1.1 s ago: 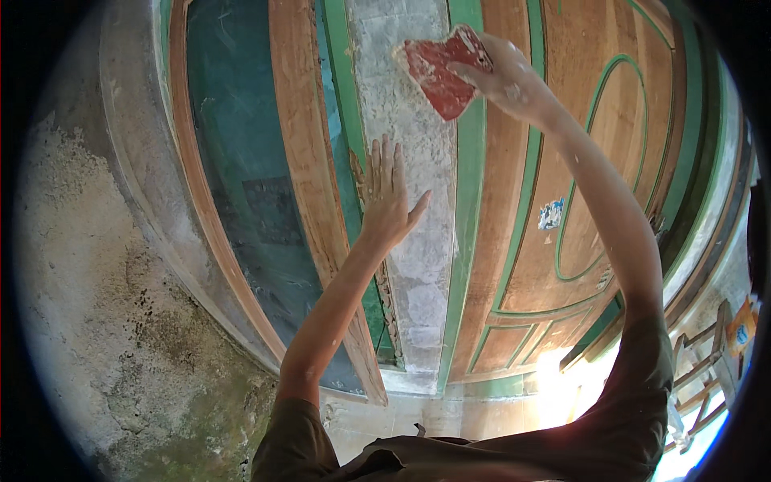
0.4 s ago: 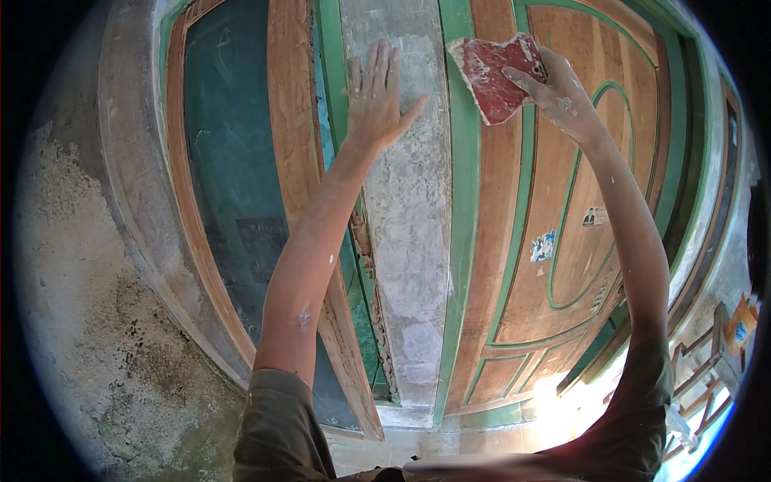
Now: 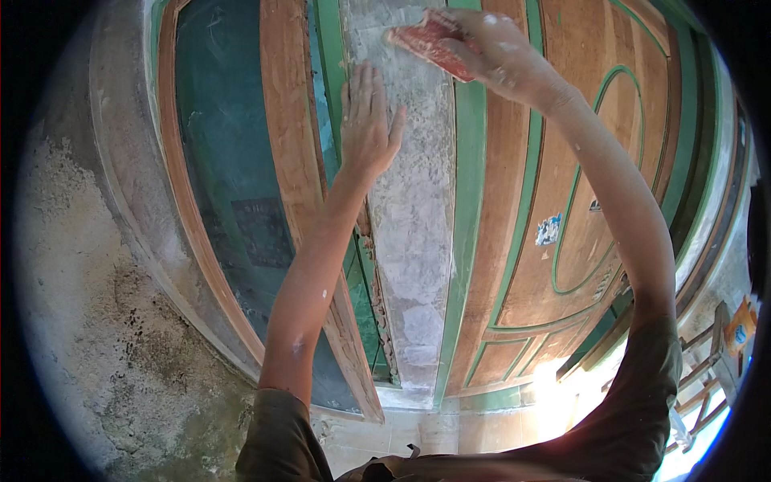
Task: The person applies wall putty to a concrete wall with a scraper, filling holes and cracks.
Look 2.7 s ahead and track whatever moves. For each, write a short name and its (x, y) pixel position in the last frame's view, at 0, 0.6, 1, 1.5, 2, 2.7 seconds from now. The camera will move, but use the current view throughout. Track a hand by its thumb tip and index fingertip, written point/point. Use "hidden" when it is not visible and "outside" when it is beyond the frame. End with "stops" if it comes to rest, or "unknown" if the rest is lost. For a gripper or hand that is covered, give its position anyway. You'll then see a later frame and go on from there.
red putty scraper: (434, 45) (430, 109) (416, 80) (420, 158) (417, 175) (429, 254)
left hand: (403, 109)/(376, 72) (375, 157)/(342, 131) (360, 161)/(342, 129) (358, 177)/(337, 153) (364, 197)/(343, 176) (419, 286)/(426, 298)
right hand: (442, 43)/(438, 21) (439, 137)/(428, 120) (435, 98)/(422, 88) (423, 166)/(418, 153) (419, 192)/(412, 183) (436, 280)/(429, 261)

